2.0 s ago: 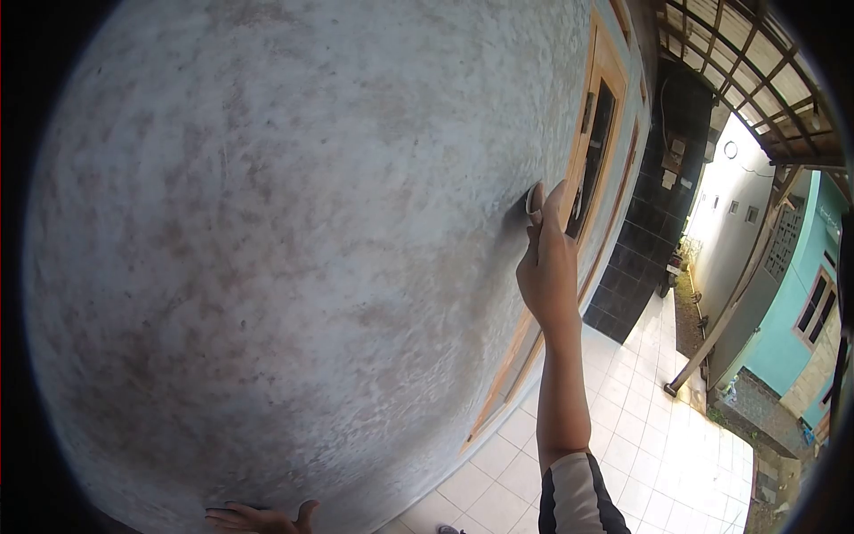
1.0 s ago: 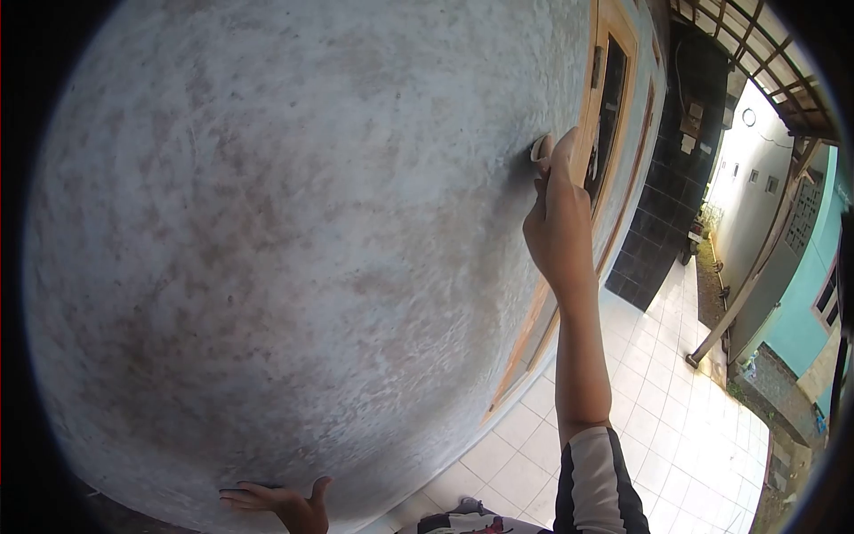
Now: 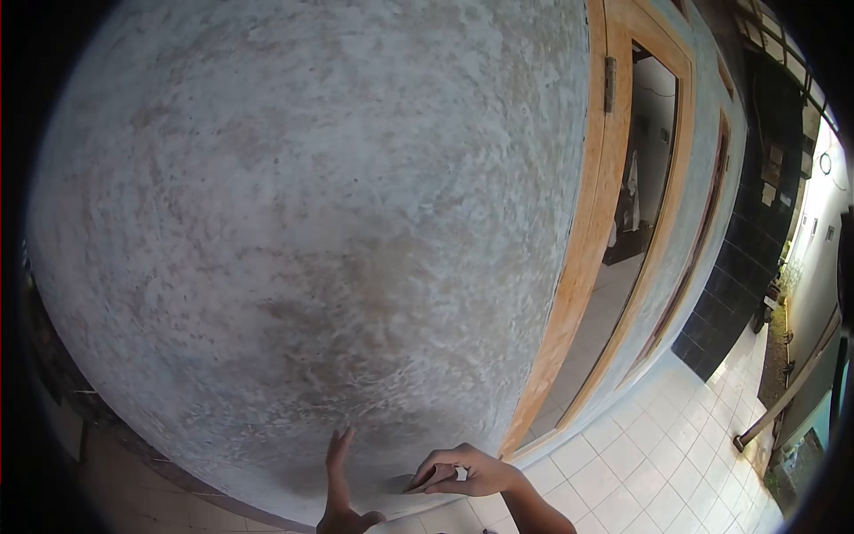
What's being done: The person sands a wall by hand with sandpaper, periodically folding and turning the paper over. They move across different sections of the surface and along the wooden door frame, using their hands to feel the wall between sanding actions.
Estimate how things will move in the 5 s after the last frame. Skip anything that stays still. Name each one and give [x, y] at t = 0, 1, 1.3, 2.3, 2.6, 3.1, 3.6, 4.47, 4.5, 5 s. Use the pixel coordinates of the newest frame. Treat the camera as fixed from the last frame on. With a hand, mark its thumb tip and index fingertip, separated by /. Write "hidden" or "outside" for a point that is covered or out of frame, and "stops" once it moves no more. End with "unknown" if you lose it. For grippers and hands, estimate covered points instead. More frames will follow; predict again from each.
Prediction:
folded sheet of sandpaper: [416, 483] [331, 286] [333, 271] [294, 275] [296, 261] [331, 275] [332, 262] [299, 270] [295, 261] [296, 244]
left hand: [389, 501]/[333, 443] [347, 326]/[338, 245] [353, 311]/[335, 236] [333, 311]/[320, 231] [335, 297]/[322, 212] [357, 291]/[335, 218] [389, 258]/[333, 212] [363, 259]/[313, 206] [359, 253]/[310, 196] [365, 243]/[319, 182]
right hand: [430, 490]/[419, 479] [553, 419]/[557, 398] [547, 412]/[551, 389] [538, 350]/[561, 328] [529, 335]/[542, 316] [529, 348]/[530, 337] [524, 381]/[520, 378] [515, 387]/[518, 387] [516, 386]/[518, 386] [521, 380]/[526, 387]

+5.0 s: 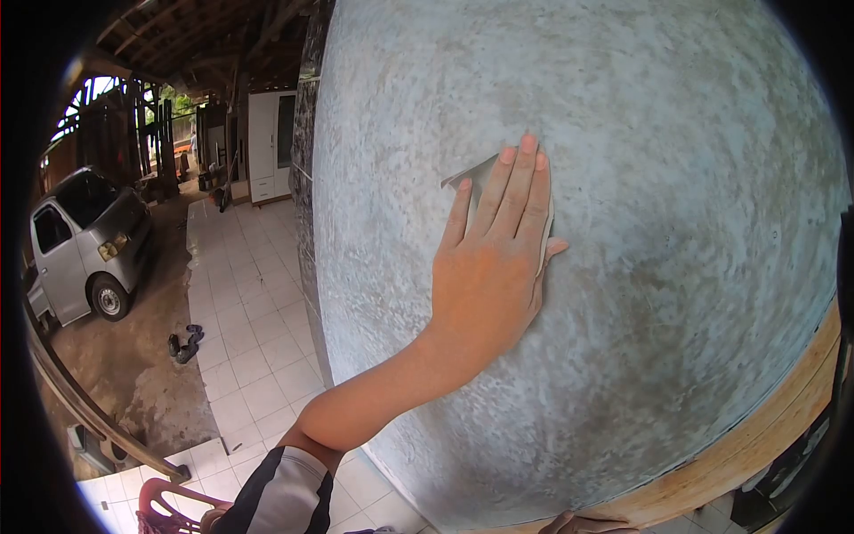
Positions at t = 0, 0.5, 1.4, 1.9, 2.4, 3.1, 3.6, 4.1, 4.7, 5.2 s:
folded sheet of sandpaper: [496, 198] [501, 224] [493, 209] [486, 200] [474, 169] [477, 229] [474, 177] [482, 161] [489, 154] [467, 145]
left hand: [554, 248]/[543, 166] [557, 256]/[545, 177] [549, 251]/[536, 175] [540, 232]/[526, 157] [522, 214]/[521, 141] [525, 268]/[522, 200] [523, 217]/[519, 147] [533, 186]/[526, 121] [540, 192]/[533, 130] [517, 187]/[520, 127]
right hand: [562, 509]/[558, 519] [560, 508]/[560, 519] [559, 505]/[562, 514] [560, 504]/[560, 518] [558, 505]/[560, 519] [557, 505]/[560, 517] [558, 505]/[560, 514] [558, 503]/[561, 516] [555, 509]/[590, 510] [555, 510]/[600, 513]

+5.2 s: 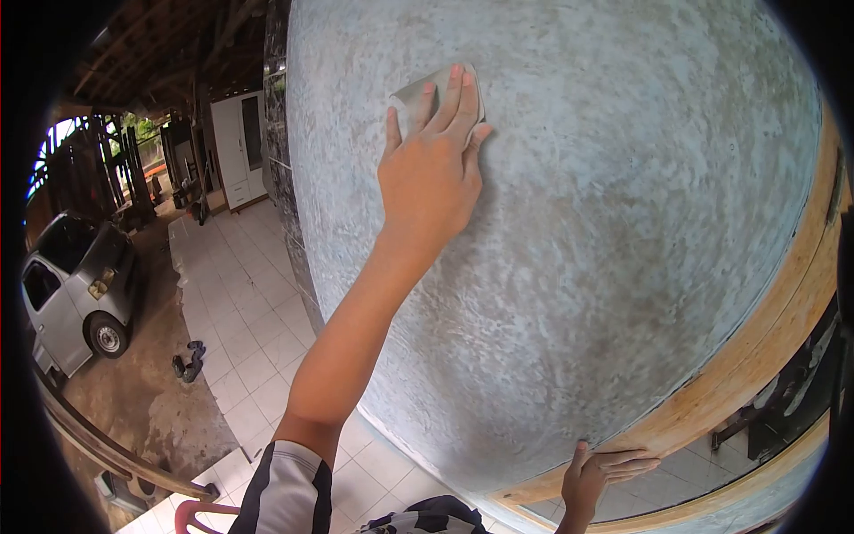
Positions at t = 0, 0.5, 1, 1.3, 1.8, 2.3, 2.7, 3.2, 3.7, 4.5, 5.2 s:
folded sheet of sandpaper: [438, 104] [438, 110] [429, 126] [432, 212] [433, 436] hidden hidden hidden [384, 308] outside outside
left hand: [488, 134]/[483, 82] [476, 143]/[478, 85] [471, 156]/[463, 96] [455, 244]/[447, 196] [418, 422]/[429, 421] [367, 463]/[365, 455] [357, 424]/[353, 423] [336, 342]/[337, 341] [281, 205]/[284, 203] [296, 36]/[288, 16] [297, 37]/[289, 16]

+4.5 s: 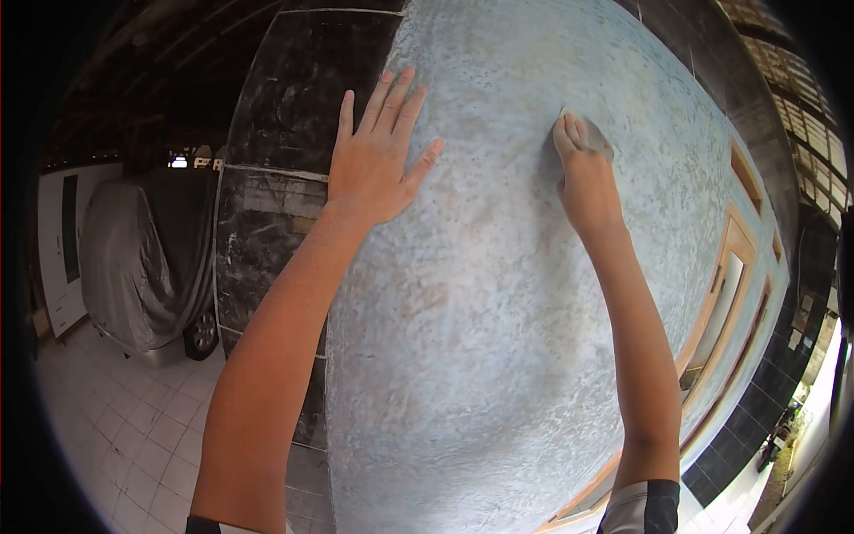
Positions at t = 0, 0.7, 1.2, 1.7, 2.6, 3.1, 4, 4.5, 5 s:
folded sheet of sandpaper: [584, 138] [572, 109] [555, 111] [558, 86] [556, 87] [556, 99] [589, 124] [592, 120] [592, 117]
right hand: [574, 171]/[562, 121] [568, 144]/[550, 90] [568, 148]/[562, 68] [559, 127]/[573, 50] [553, 123]/[558, 66] [557, 132]/[552, 84] [577, 155]/[571, 105] [584, 141]/[577, 96] [588, 146]/[577, 93]

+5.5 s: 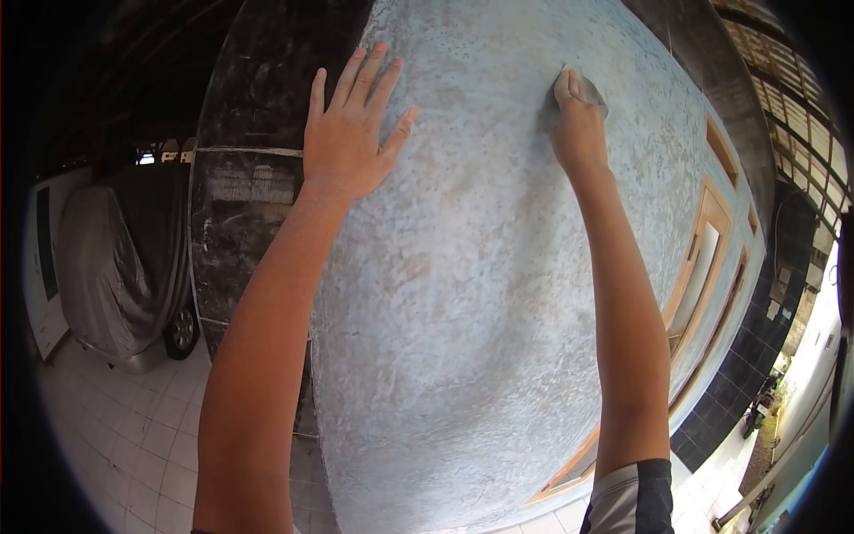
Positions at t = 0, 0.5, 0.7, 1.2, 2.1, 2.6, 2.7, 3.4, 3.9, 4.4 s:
folded sheet of sandpaper: [580, 92] [581, 106] [547, 126] [585, 131] [662, 81] [664, 67] [666, 65] [660, 63] [658, 60] [658, 67]
right hand: [567, 118]/[565, 73] [564, 143]/[553, 86] [549, 157]/[535, 105] [568, 159]/[566, 108] [656, 94]/[654, 70] [662, 81]/[657, 60] [663, 80]/[658, 61] [660, 79]/[655, 58] [669, 85]/[656, 57] [668, 89]/[650, 56]

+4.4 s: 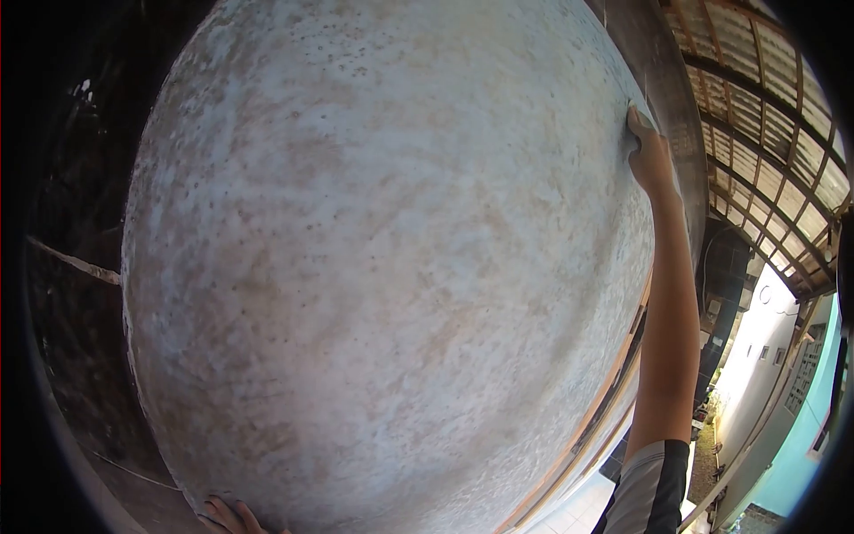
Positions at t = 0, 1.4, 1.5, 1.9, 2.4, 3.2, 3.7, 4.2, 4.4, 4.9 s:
folded sheet of sandpaper: [636, 117] [635, 121] [637, 111] [632, 106] [626, 112] [635, 108] [636, 120] [644, 137] [645, 141] [646, 156]
left hand: [287, 530]/[232, 492] [276, 522]/[227, 495] [283, 523]/[227, 498] outside/[246, 510] outside/[273, 517] outside/[291, 513] outside/[288, 512] outside/[289, 513] stops
right hand: [645, 145]/[629, 102] [637, 148]/[629, 106] [632, 138]/[628, 100] [630, 128]/[627, 100] [631, 134]/[625, 104] [632, 124]/[627, 108] [640, 139]/[635, 115] [647, 158]/[639, 137] [647, 158]/[639, 134] [649, 181]/[643, 148]

